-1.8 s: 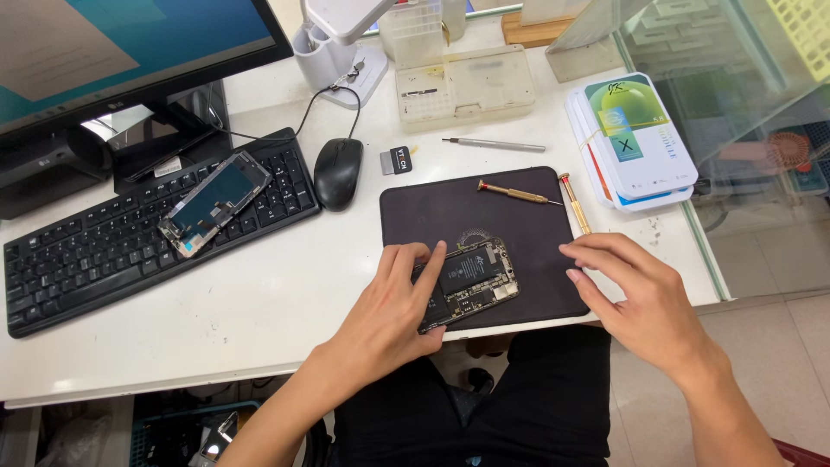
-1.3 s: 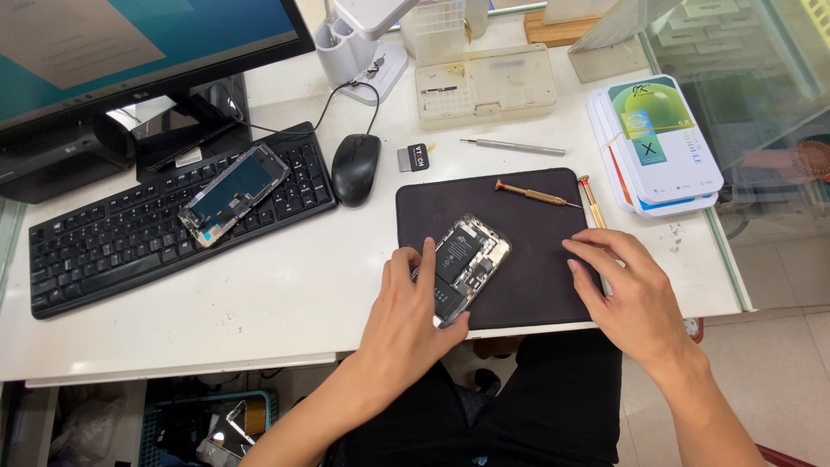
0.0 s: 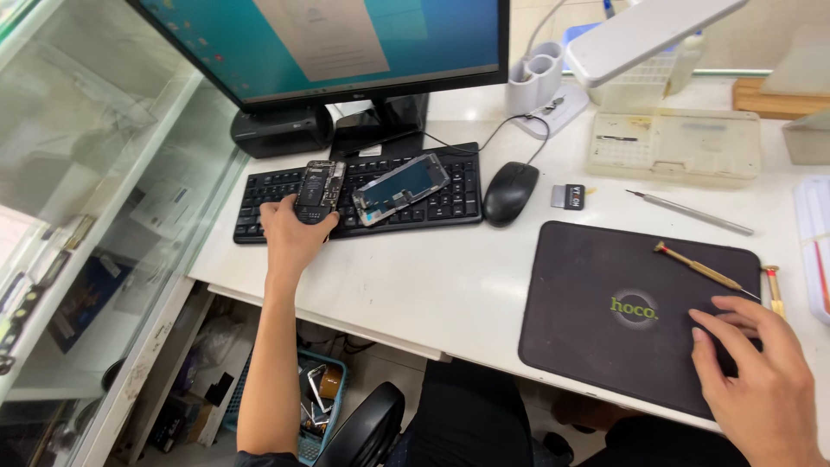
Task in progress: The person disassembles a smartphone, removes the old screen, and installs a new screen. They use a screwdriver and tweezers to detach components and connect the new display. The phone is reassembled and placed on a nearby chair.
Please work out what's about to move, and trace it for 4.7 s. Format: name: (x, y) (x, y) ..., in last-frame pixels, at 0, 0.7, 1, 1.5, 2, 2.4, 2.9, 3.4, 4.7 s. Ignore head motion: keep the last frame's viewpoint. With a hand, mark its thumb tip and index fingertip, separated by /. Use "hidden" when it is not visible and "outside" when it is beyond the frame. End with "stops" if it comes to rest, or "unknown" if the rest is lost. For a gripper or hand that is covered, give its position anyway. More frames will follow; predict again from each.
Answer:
opened phone body with exposed battery: (319, 192) (295, 178) stops
old phone screen with silver frame: (401, 189) (382, 193) (428, 205) (573, 292) (572, 275) (560, 263) (555, 262) (557, 263) (549, 262)
gold screwdriver with red cap: (704, 270) (704, 270) (704, 270) (649, 202) (679, 151) (596, 126) (570, 133) hidden (538, 119)
small black earpiece flex assembly: hidden hidden hidden hidden (574, 251) (563, 244) (562, 248) hidden (558, 242)
left hand: (334, 218)/(294, 200) (367, 225)/(350, 174) (387, 254)/(394, 187) (552, 334)/(601, 315) (520, 292)/(565, 275) (536, 283)/(545, 234) (522, 292)/(545, 234) (519, 296)/(537, 240) (526, 282)/(544, 239)
right hand: (698, 334)/(697, 317) (731, 302)/(730, 283) (709, 291)/(710, 272) (635, 265)/(628, 245) (686, 241)/(698, 226) (588, 233)/(622, 178) (577, 242)/(601, 192) (556, 240)/(563, 205) (566, 236)/(568, 187)

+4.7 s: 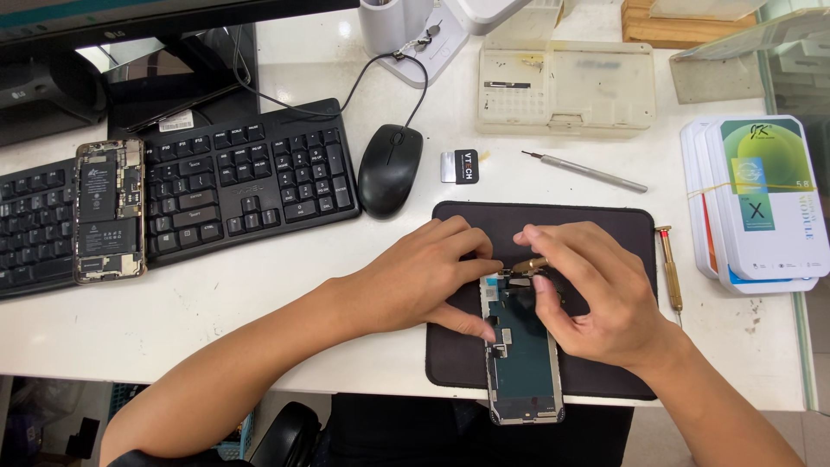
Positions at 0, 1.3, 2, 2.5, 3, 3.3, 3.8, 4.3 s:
gold screwdriver with red cap: (527, 266) (580, 251) (578, 251) (566, 260) (560, 261) (558, 260) (562, 250) (584, 245)
left hand: (487, 349)/(496, 270) (503, 267)/(493, 261) (500, 256)/(480, 263) (500, 256)/(480, 262) (501, 255)/(481, 261) (500, 256)/(480, 262) (501, 264)/(497, 258) (514, 278)/(516, 266)
right hand: (527, 276)/(530, 229) (563, 256)/(596, 206) (559, 259)/(586, 210) (538, 270)/(560, 235) (551, 269)/(556, 229) (552, 269)/(555, 229) (546, 263)/(566, 208) (568, 255)/(614, 193)

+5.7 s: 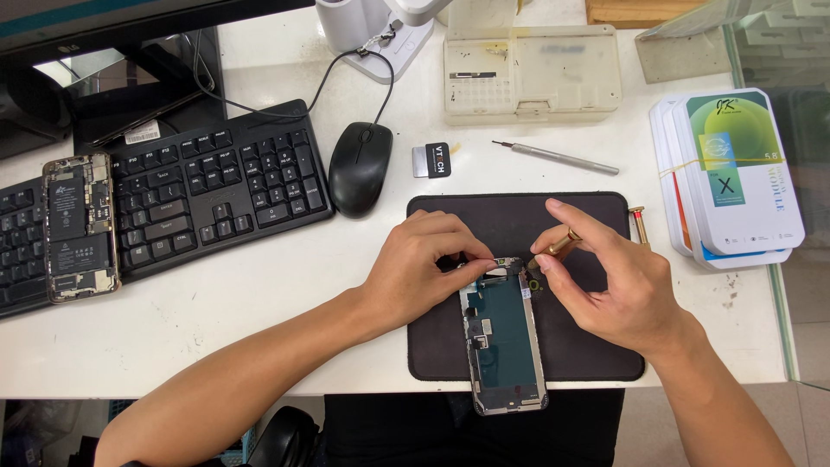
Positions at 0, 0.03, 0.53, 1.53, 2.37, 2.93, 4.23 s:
gold screwdriver with red cap: (555, 246) (555, 246) (547, 259) (535, 269) (593, 252) (572, 251) (578, 231)
small black earpiece flex assembly: (502, 271) (502, 271) (505, 266) (505, 265) (507, 267) (510, 264) (561, 237)
left hand: (489, 269)/(485, 263) (489, 270)/(485, 263) (488, 275)/(486, 269) (488, 271)/(483, 266) (497, 276)/(496, 269) (502, 280)/(499, 270) (464, 266)/(459, 262)
right hand: (541, 257)/(553, 203) (541, 257)/(552, 203) (529, 271)/(540, 222) (535, 279)/(532, 246) (579, 254)/(628, 197) (566, 253)/(607, 197) (574, 244)/(564, 209)

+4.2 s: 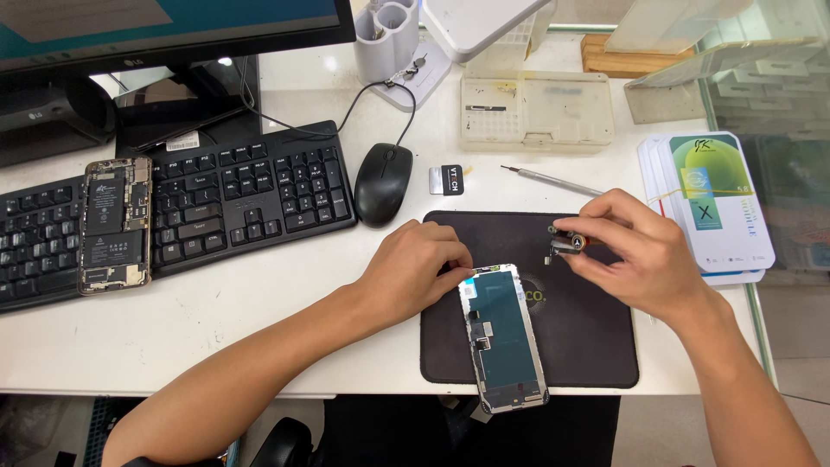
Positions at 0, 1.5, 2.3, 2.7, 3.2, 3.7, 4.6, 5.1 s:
old phone screen with silver frame: (502, 339) (531, 346) stops
gold screwdriver with red cap: (572, 243) (616, 119) (605, 115) (581, 120) (585, 124) (580, 121) (585, 126) (567, 115)
small black earpiece flex assembly: (558, 245) (540, 114) (556, 114) (565, 114) (572, 116) (570, 115) (571, 116) (540, 117)
left hand: (468, 276)/(464, 272) (533, 83)/(527, 77) (542, 111)/(540, 107) (540, 115)/(540, 107) (540, 113)/(538, 108) (533, 114)/(529, 107) (516, 109)/(514, 92) (443, 310)/(447, 285)
right hand: (568, 255)/(560, 222) (594, 125)/(585, 103) (577, 121)/(573, 98) (557, 125)/(555, 109) (551, 122)/(557, 110) (549, 121)/(555, 109) (550, 124)/(558, 112) (534, 115)/(540, 106)

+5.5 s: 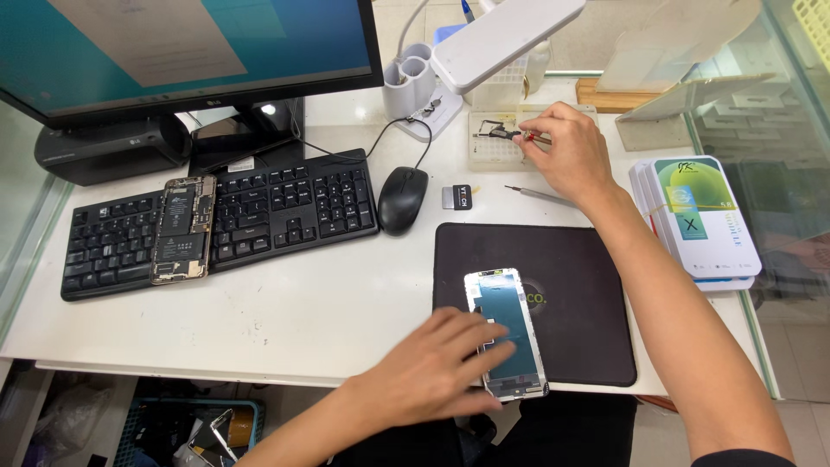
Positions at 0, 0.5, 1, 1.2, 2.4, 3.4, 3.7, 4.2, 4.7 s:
old phone screen with silver frame: (506, 333) (512, 353) (354, 315) (309, 334) (285, 331) stops
gold screwdriver with red cap: (539, 139) (605, 298) (586, 315) (596, 288) (669, 321) stops
small black earpiece flex assembly: (497, 131) (516, 144) stops
stack of white and green screen boxes: (699, 222) (699, 222) (699, 222) (699, 222) (656, 215) (631, 206) (651, 195) (738, 112) (649, 178)
white screen box tray with black lining: hidden hidden hidden hidden hidden (598, 206) (603, 202) (590, 252) (521, 227)
orange and white box lid with foam pad: hidden hidden hidden hidden hidden hidden (635, 238) (610, 258) (538, 231)
left hand: (493, 400)/(502, 344) (506, 382)/(522, 355) (330, 360)/(346, 336) (278, 392)/(286, 354) (580, 242)/(594, 237) (614, 196)/(609, 173) (620, 207)/(610, 173) (588, 279)/(608, 246) (498, 211)/(550, 231)
right hand: (516, 137)/(521, 127) (583, 285)/(582, 264) (591, 298)/(595, 279) (573, 277)/(577, 266) (606, 227)/(682, 161) (598, 191)/(615, 155) (618, 187)/(626, 142) (692, 110)/(719, 81) (606, 183)/(669, 132)

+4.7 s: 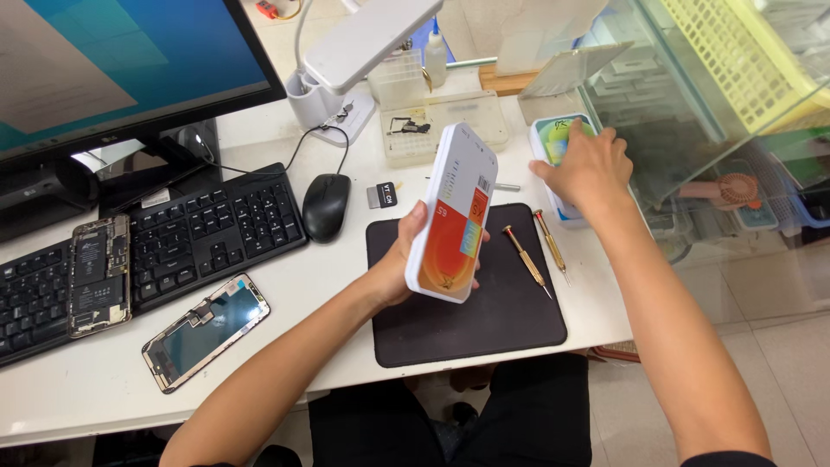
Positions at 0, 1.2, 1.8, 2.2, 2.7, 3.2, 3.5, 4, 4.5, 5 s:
stack of white and green screen boxes: (568, 162) (585, 164) stops
white screen box tray with black lining: (449, 214) (464, 225) (444, 225) (436, 221) (439, 223) (467, 249) (469, 248) (467, 251) (463, 247) (470, 243)
orange and white box lid with foam pad: (456, 214) (510, 224) (518, 220) (514, 228) (490, 283) (506, 298) stops
new phone screen with dark blue back: hidden (470, 223) (444, 226) (438, 221) (441, 224) (468, 249) (470, 248) (469, 251) (471, 247) (486, 257)
white instruction leaflet: hidden (502, 247) (499, 241) (522, 235) (496, 273) (509, 289) stops
left hand: (422, 200)/(478, 216) (452, 237)/(478, 213) (434, 216)/(470, 219) (428, 208)/(464, 216) (407, 197)/(474, 200) (440, 216)/(499, 226) (445, 218)/(500, 227) (444, 213)/(500, 228) (437, 209)/(496, 223) (432, 217)/(483, 227)
right hand: (533, 170)/(583, 119) (528, 252)/(501, 230) (509, 257)/(544, 174) (516, 251)/(538, 182) (491, 286)/(502, 219) (501, 203)/(502, 186) (502, 196)/(505, 183) (502, 194)/(507, 190) (508, 187)/(516, 187) (526, 236)/(530, 197)

